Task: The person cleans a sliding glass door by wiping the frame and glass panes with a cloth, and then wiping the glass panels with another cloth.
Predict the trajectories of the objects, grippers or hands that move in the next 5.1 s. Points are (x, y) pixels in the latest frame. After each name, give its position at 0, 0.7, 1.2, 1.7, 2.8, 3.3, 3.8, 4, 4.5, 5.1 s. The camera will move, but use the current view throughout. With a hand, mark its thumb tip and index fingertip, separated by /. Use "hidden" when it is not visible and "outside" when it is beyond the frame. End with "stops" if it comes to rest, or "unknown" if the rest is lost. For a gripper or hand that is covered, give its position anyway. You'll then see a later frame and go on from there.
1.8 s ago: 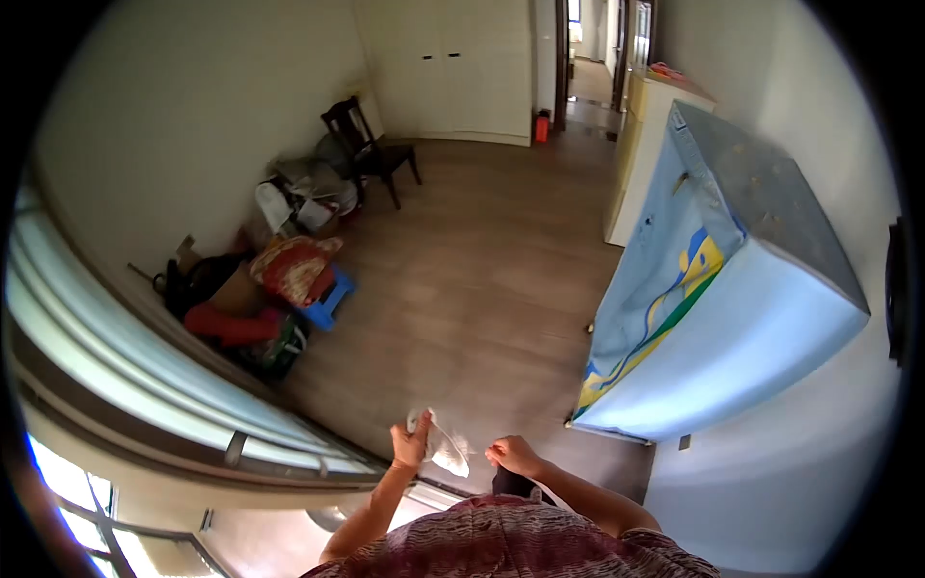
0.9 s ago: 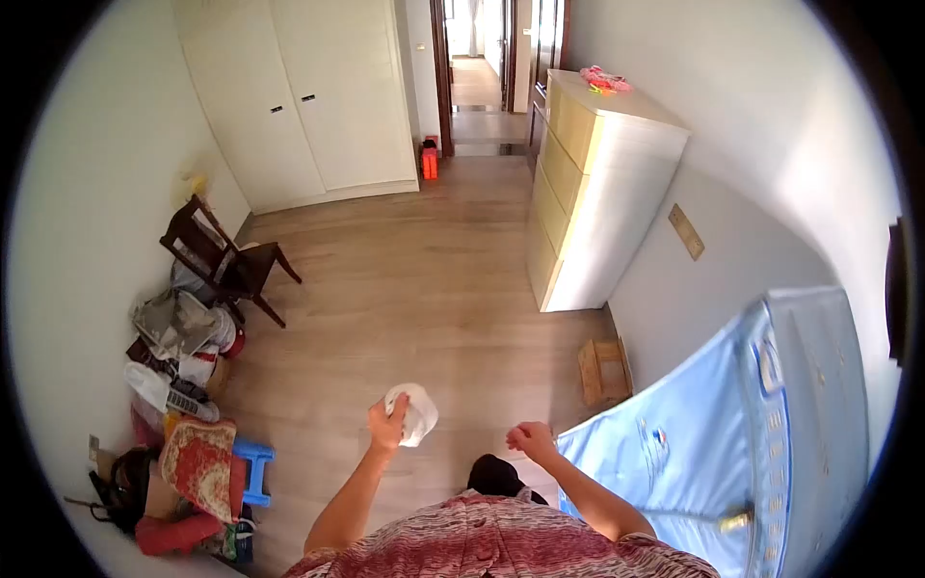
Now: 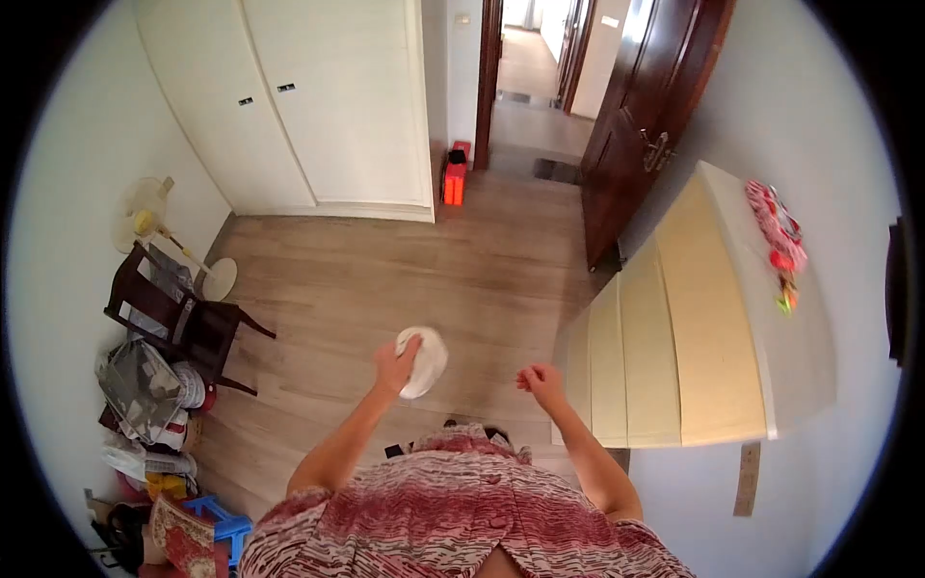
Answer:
white and yellow cloth: (423, 361) (460, 170) (460, 112) (459, 92) (477, 145) (483, 184) (486, 172) (490, 160) (442, 218) (394, 350)
small black cloth: (457, 156) (457, 156) (457, 156) (457, 156) (457, 156) (456, 159) (468, 188) (475, 172) (449, 229) (430, 356)
left hand: (417, 335)/(418, 351) (454, 155)/(455, 165) (453, 104)/(452, 112) (456, 88)/(453, 94) (472, 138)/(474, 145) (480, 172)/(483, 177) (479, 165)/(469, 185) (481, 156)/(465, 180) (439, 214)/(441, 227) (422, 354)/(421, 363)
right hand: (524, 367)/(519, 376) (514, 133)/(512, 141) (479, 56)/(480, 58) (467, 25)/(465, 21) (469, 155)/(465, 157) (465, 172)/(465, 171) (467, 181)/(464, 178) (481, 172)/(476, 174) (435, 205)/(431, 224) (364, 352)/(376, 356)

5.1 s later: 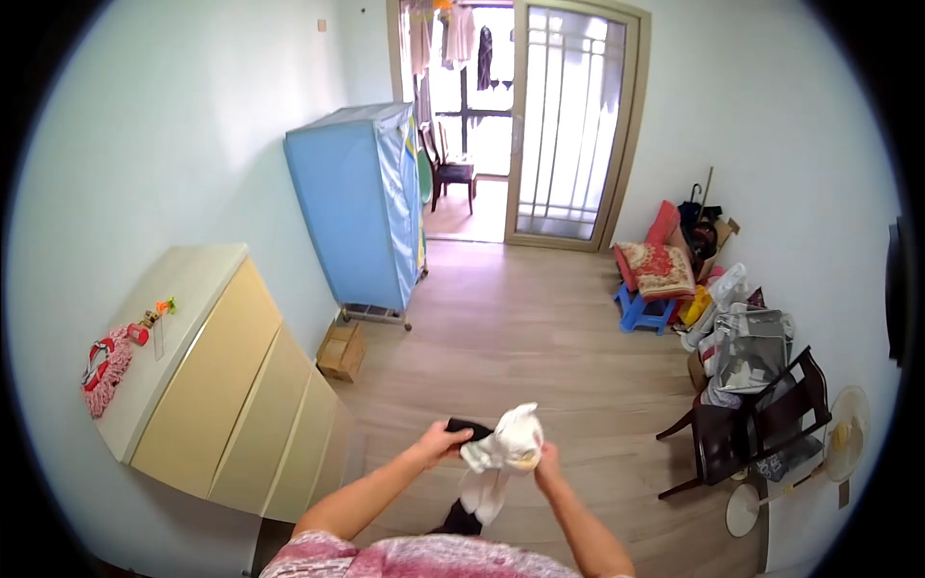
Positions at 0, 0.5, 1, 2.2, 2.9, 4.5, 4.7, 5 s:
white and yellow cloth: (503, 449) (573, 297) (562, 198) (495, 101) (423, 68) (396, 73) (396, 87) (396, 109)
small black cloth: (467, 432) (514, 306) (495, 236) (489, 105) (424, 91) (401, 96) (401, 104) (400, 117)
left hand: (473, 431)/(475, 430) (511, 296)/(510, 298) (489, 233)/(487, 227) (495, 108)/(486, 101) (421, 87)/(411, 84) (402, 102)/(394, 92) unknown
right hand: (530, 439)/(520, 442) (588, 286)/(573, 281) (569, 188)/(556, 188) (498, 100)/(498, 96) (430, 67)/(429, 61) (389, 64)/(396, 51) unknown

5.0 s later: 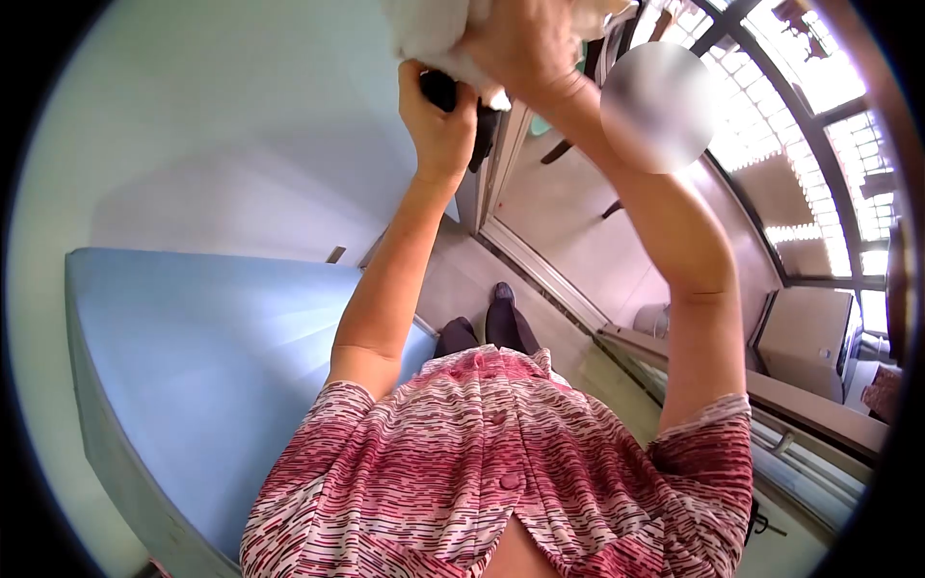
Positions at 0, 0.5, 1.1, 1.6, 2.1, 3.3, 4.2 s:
white and yellow cloth: (445, 32) (495, 141) (479, 200) (490, 229) (638, 347) (725, 422) hidden
small black cloth: (460, 108) (465, 201) (474, 257) (487, 272) (551, 274) (805, 431) (826, 427)
left hand: (470, 78)/(445, 58) (467, 176)/(454, 165) (475, 243)/(471, 235) (491, 259)/(488, 252) (558, 281)/(561, 273) (816, 445)/(853, 400) (832, 442)/(870, 401)
right hand: (440, 19)/outside (474, 134)/(509, 110) (477, 187)/(471, 184) (496, 217)/(491, 220) (617, 345)/(620, 345) (734, 436)/(738, 432) unknown

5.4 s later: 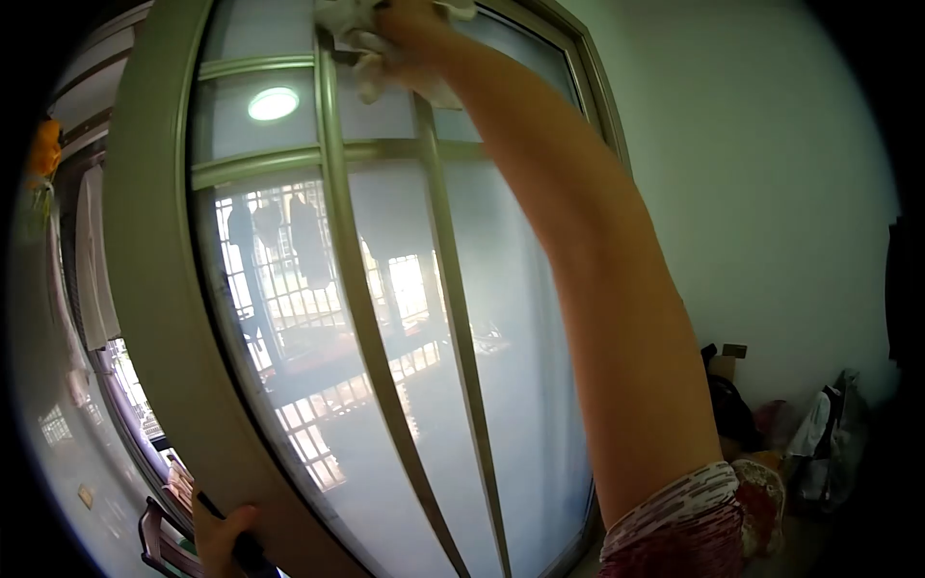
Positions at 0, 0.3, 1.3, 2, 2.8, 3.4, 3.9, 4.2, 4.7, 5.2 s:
white and yellow cloth: (379, 36) (527, 118) hidden (587, 470) (538, 575) (590, 529) (580, 548) outside outside outside
small black cloth: (246, 546) (236, 540) (597, 414) (585, 502) outside outside outside outside hidden hidden
left hand: (249, 512)/(219, 465) (233, 516)/(184, 480) (601, 402)/(586, 383) (585, 490)/(572, 481) outside/(535, 575) (566, 572)/outside (560, 564)/(547, 572) outside outside unknown
right hand: (373, 9)/outside (520, 71)/(514, 59) (611, 330)/(614, 320) (582, 463)/(586, 457) (528, 576)/outside (593, 518)/(577, 529) (576, 537)/(570, 555) outside unknown

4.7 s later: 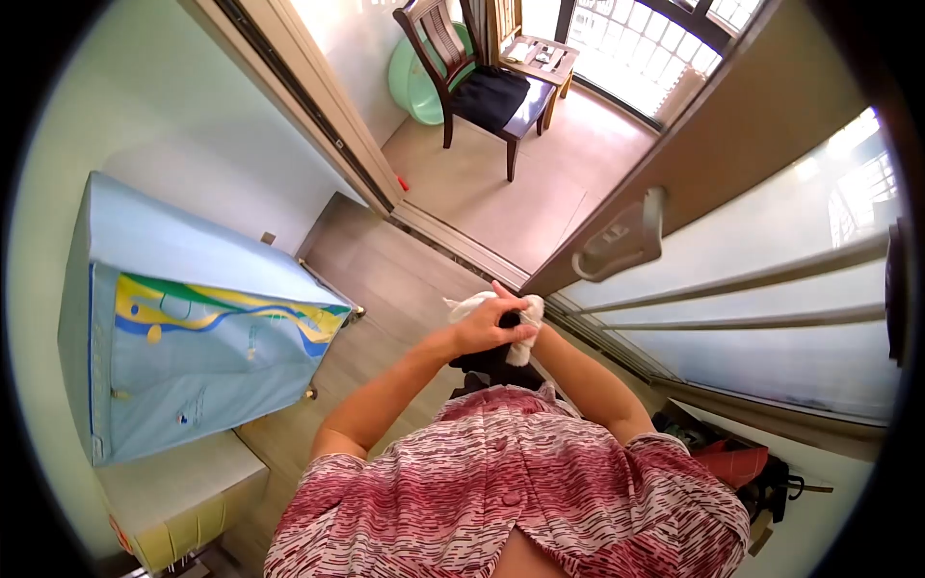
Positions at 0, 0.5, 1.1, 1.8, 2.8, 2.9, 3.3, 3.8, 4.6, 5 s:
white and yellow cloth: (506, 318) (500, 221) (571, 216) (600, 272) (649, 348) (650, 344) (656, 351) (662, 355) (671, 326) (659, 337)
small black cloth: (496, 344) (448, 255) (524, 219) (586, 227) (655, 328) (659, 326) (667, 341) (670, 352) (678, 309) (676, 317)
white woven laundry basket: hidden (633, 386) (633, 386) (633, 386) (633, 386) (633, 386) (633, 386) (632, 397) (693, 374) (692, 377)
metal bucket: hidden (585, 348) (585, 348) (585, 348) (585, 348) (585, 348) (585, 348) (585, 348) (585, 348) (601, 366)
left hand: (530, 331)/(528, 311) (452, 250)/(455, 233) (555, 215)/(560, 204) (602, 243)/(619, 237) (654, 353)/(649, 341) (664, 353)/(658, 340) (669, 364)/(671, 351) (666, 373)/(665, 365) (684, 332)/(675, 323) (669, 333)/(665, 327)
right hand: (480, 310)/(472, 292) (524, 195)/(516, 192) (585, 223)/(589, 213) (600, 287)/(608, 294) (616, 366)/(614, 362) (620, 366)/(619, 361) (633, 368)/(629, 359) (638, 369)/(633, 369) (579, 389)/(573, 405) (601, 374)/(597, 368)

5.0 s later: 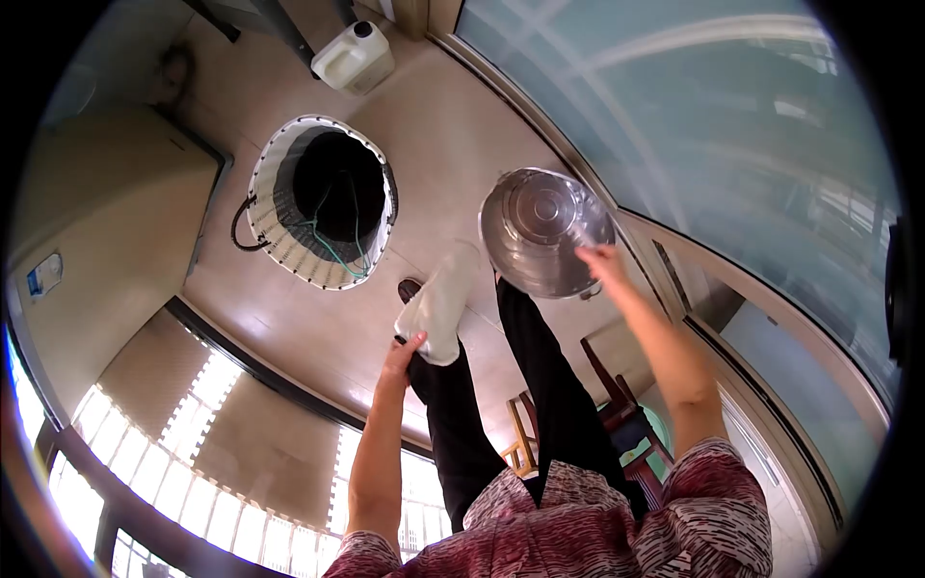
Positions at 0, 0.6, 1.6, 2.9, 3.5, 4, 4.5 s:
white and yellow cloth: (438, 306) (436, 378) (563, 476) hidden hidden hidden hidden
small black cloth: (410, 361) (414, 448) (541, 505) hidden hidden hidden hidden
metal bucket: (546, 231) (458, 238) (506, 303) stops
left hand: (423, 331)/(421, 322) (413, 398)/(427, 386) (589, 506)/(583, 469) unknown
right hand: (578, 248)/(583, 260) (478, 265)/(484, 274) (592, 458)/(566, 447) unknown

